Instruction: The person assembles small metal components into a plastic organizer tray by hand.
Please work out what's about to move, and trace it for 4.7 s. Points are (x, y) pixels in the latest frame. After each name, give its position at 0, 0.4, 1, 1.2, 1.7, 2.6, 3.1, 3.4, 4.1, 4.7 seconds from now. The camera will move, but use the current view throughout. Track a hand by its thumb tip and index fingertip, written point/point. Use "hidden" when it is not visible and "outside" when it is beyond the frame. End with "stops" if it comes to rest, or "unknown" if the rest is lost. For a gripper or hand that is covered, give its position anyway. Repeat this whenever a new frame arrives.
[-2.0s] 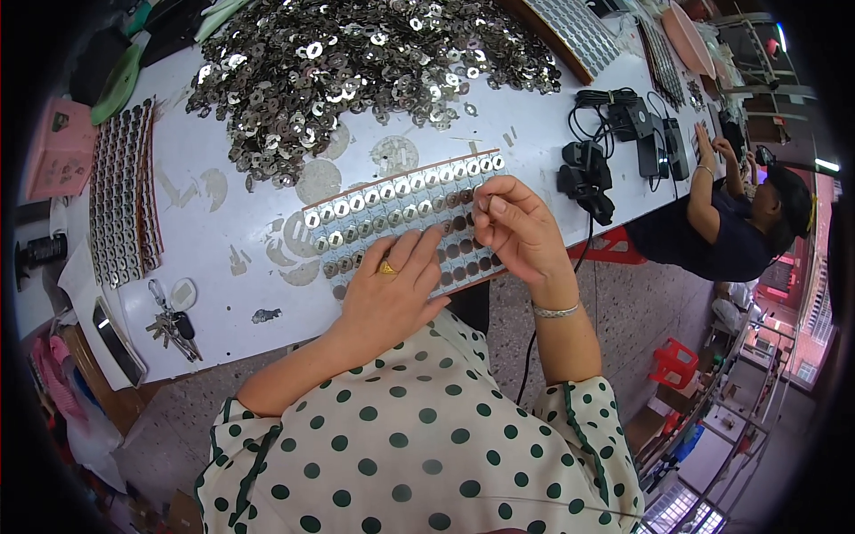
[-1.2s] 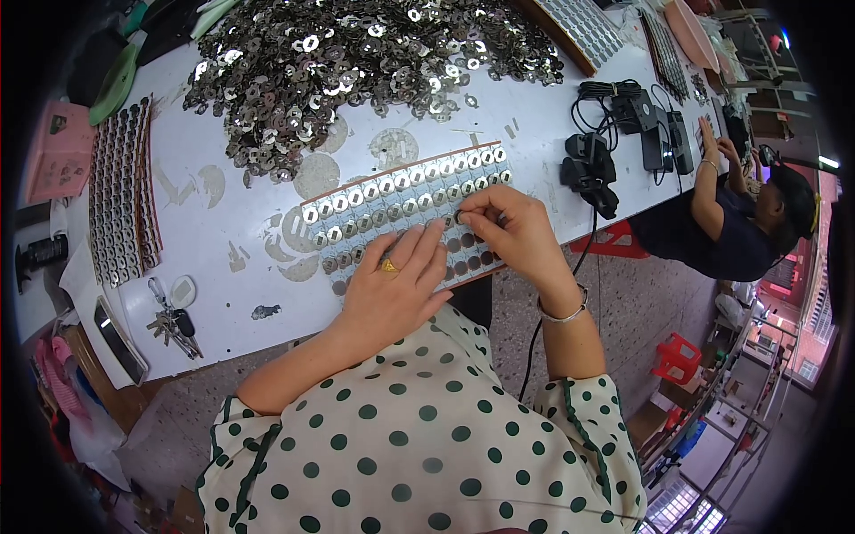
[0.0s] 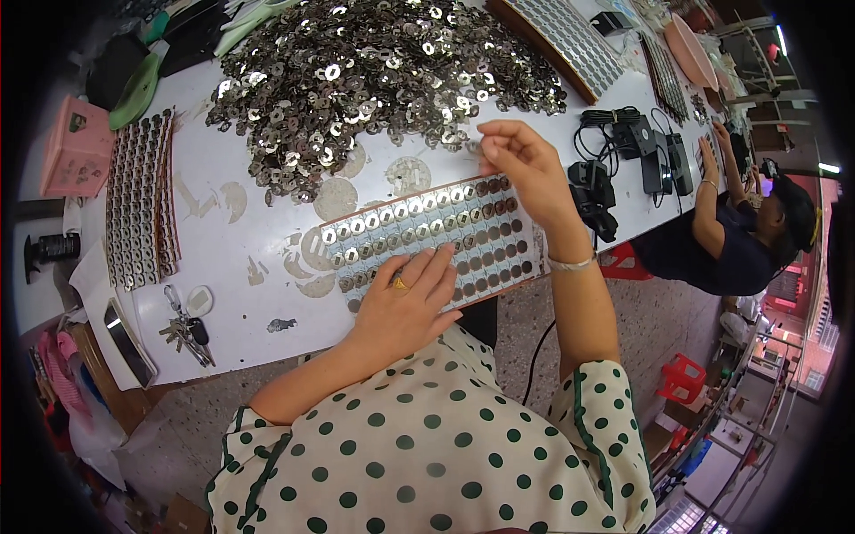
small metal washer: (474, 146) (477, 254) (483, 234) (474, 237) (473, 236) hidden hidden hidden hidden hidden
small metal washer: hidden hidden hidden hidden hidden (492, 152) (454, 275) (483, 238) (483, 232) hidden
left hand: (456, 315)/(450, 273) (458, 279)/(455, 251) (461, 302)/(469, 272) (464, 312)/(468, 276) (465, 313)/(468, 275) (458, 313)/(462, 277) (447, 289)/(444, 280) (450, 289)/(450, 263) (456, 313)/(454, 273) (458, 312)/(455, 272)
right hand: (492, 148)/(485, 131) (488, 250)/(477, 232) (493, 240)/(492, 231) (487, 242)/(486, 233) (485, 242)/(491, 233) (496, 167)/(497, 135) (458, 289)/(449, 259) (486, 244)/(483, 233) (487, 239)/(493, 227) (476, 167)/(469, 146)

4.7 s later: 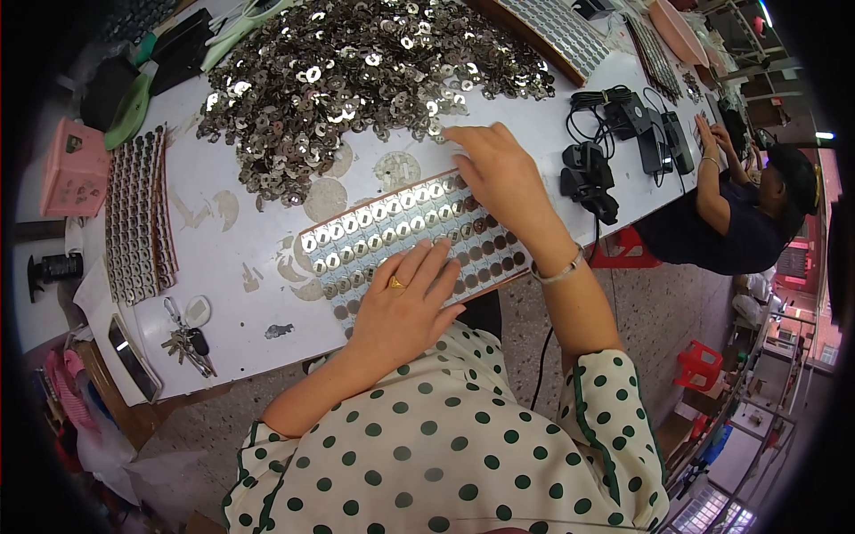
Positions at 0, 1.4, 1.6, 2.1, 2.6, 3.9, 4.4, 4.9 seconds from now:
small metal washer: (440, 136) (485, 215) (497, 217) (488, 220) (488, 219) hidden hidden hidden
small metal washer: hidden hidden hidden hidden hidden (508, 170) (501, 214) (496, 213)
right hand: (464, 159)/(454, 139) (493, 222)/(493, 213) (506, 223)/(503, 216) (493, 224)/(487, 216) (494, 223)/(492, 215) (519, 170)/(507, 158) (513, 219)/(506, 214) (501, 217)/(503, 202)

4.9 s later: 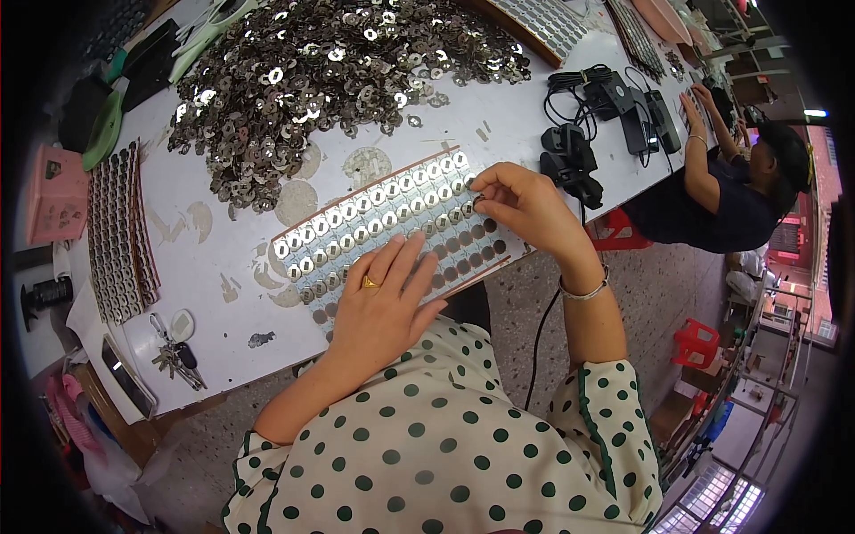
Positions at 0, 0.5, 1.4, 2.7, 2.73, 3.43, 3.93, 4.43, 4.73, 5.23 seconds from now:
small metal washer: hidden hidden hidden (340, 256) (340, 261) (343, 292) (340, 296) stops
left hand: (438, 306)/(430, 263) (438, 305)/(430, 264) (439, 304)/(432, 264) (342, 275)/(339, 263) (343, 277)/(341, 266) (322, 280)/(319, 274) (321, 280)/(319, 273) (320, 280)/(318, 273) (314, 274)/(312, 265) (310, 278)/(309, 268)
right hand: (481, 206)/(482, 191) (482, 211)/(488, 202) (493, 204)/(493, 192) (349, 264)/(340, 251) (346, 266)/(336, 251) (355, 298)/(352, 289) (351, 298)/(343, 288) (347, 309)/(344, 295) (351, 314)/(346, 297) (358, 313)/(347, 294)

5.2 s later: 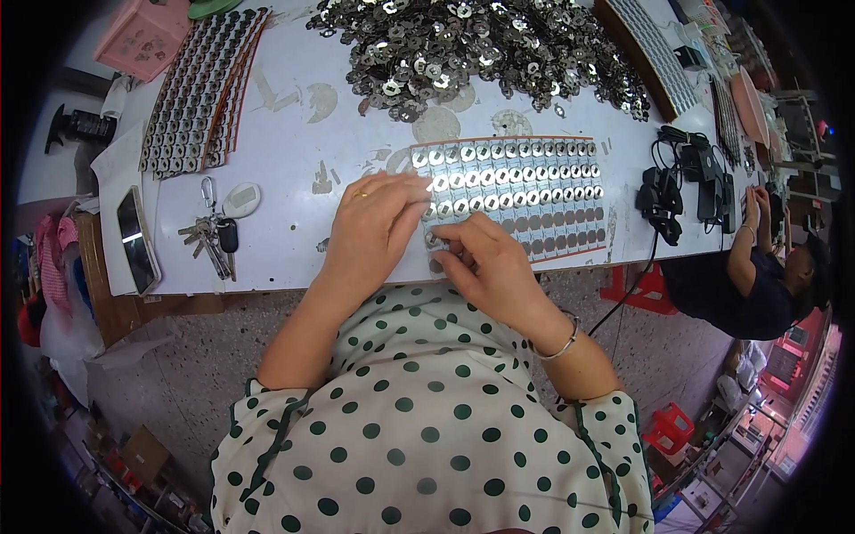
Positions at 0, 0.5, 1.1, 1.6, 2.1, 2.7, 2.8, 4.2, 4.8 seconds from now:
small metal washer: (433, 239) (445, 211) (448, 233) (448, 237) hidden hidden hidden hidden hidden
small metal washer: hidden hidden hidden hidden hidden (475, 97) (472, 98) (469, 233) (472, 234)
left hand: (416, 205)/(421, 194) (429, 236)/(426, 221) (434, 287)/(436, 257) (437, 286)/(440, 261) (457, 285)/(460, 259) (455, 279)/(463, 250) (455, 279)/(464, 249) (459, 286)/(453, 259) (457, 285)/(454, 261)
right hand: (444, 259)/(444, 235) (458, 222)/(455, 194) (460, 242)/(460, 230) (456, 249)/(462, 236) (514, 103)/(502, 82) (486, 105)/(485, 96) (485, 109)/(482, 99) (479, 246)/(478, 230) (477, 249)/(487, 232)

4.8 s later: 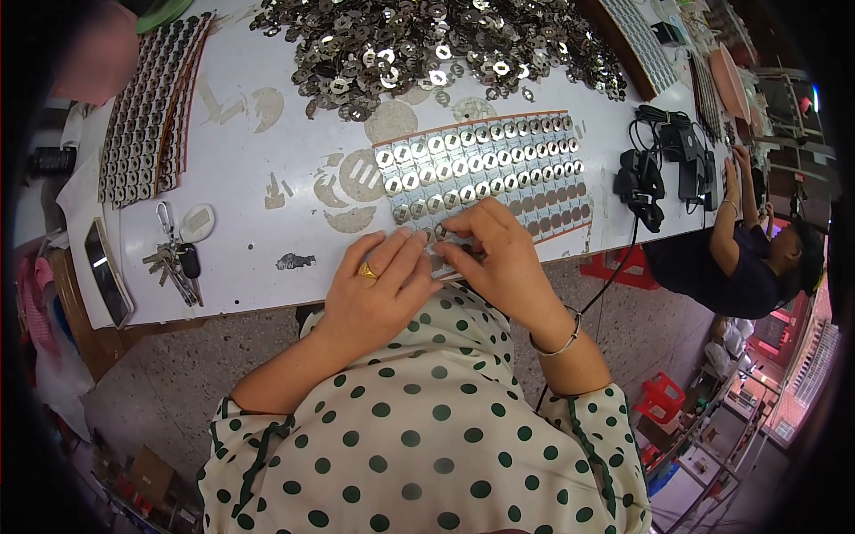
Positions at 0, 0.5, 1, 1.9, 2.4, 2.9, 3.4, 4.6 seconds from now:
small metal washer: hidden (437, 78) (483, 186) (454, 224) hidden hidden hidden hidden
small metal washer: hidden hidden hidden hidden hidden (513, 149) (470, 229) (468, 230)
left hand: (427, 287)/(422, 263) (427, 279)/(433, 258) (440, 281)/(444, 249) (438, 280)/(443, 250) (434, 279)/(442, 257) (446, 275)/(453, 243) (460, 242)/(458, 231) (447, 281)/(457, 259)
right hand: (445, 249)/(454, 230) (458, 112)/(447, 90) (494, 172)/(478, 167) (464, 234)/(467, 214) (514, 143)/(515, 131) (521, 141)/(518, 112) (481, 235)/(476, 219) (477, 234)/(483, 220)

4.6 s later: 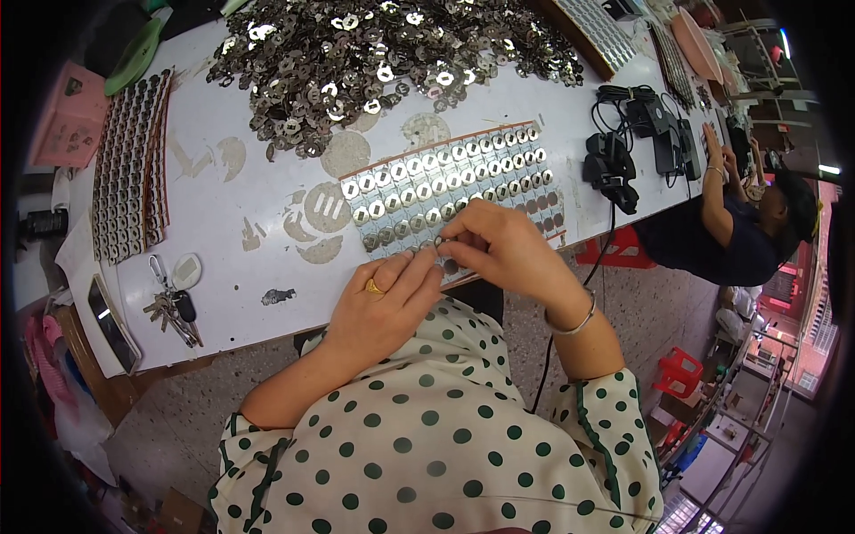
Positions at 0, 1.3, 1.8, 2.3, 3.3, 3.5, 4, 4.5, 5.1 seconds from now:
small metal washer: hidden (464, 227) (449, 239) hidden hidden hidden hidden hidden hidden
small metal washer: hidden hidden hidden hidden (447, 121) (424, 198) (436, 237) (457, 241) (465, 235)
left hand: (427, 295)/(433, 273) (428, 294)/(436, 270) (428, 292)/(434, 270) (428, 291)/(434, 268) (432, 267)/(430, 234) (418, 222)/(418, 191) (425, 245)/(424, 235) (439, 286)/(447, 265) (446, 291)/(446, 269)
right hand: (449, 246)/(453, 231) (469, 234)/(461, 222) (459, 241)/(457, 229) (470, 205)/(470, 192) (447, 125)/(443, 126) (430, 190)/(420, 192) (442, 247)/(439, 227) (480, 241)/(472, 235) (472, 243)/(474, 225)

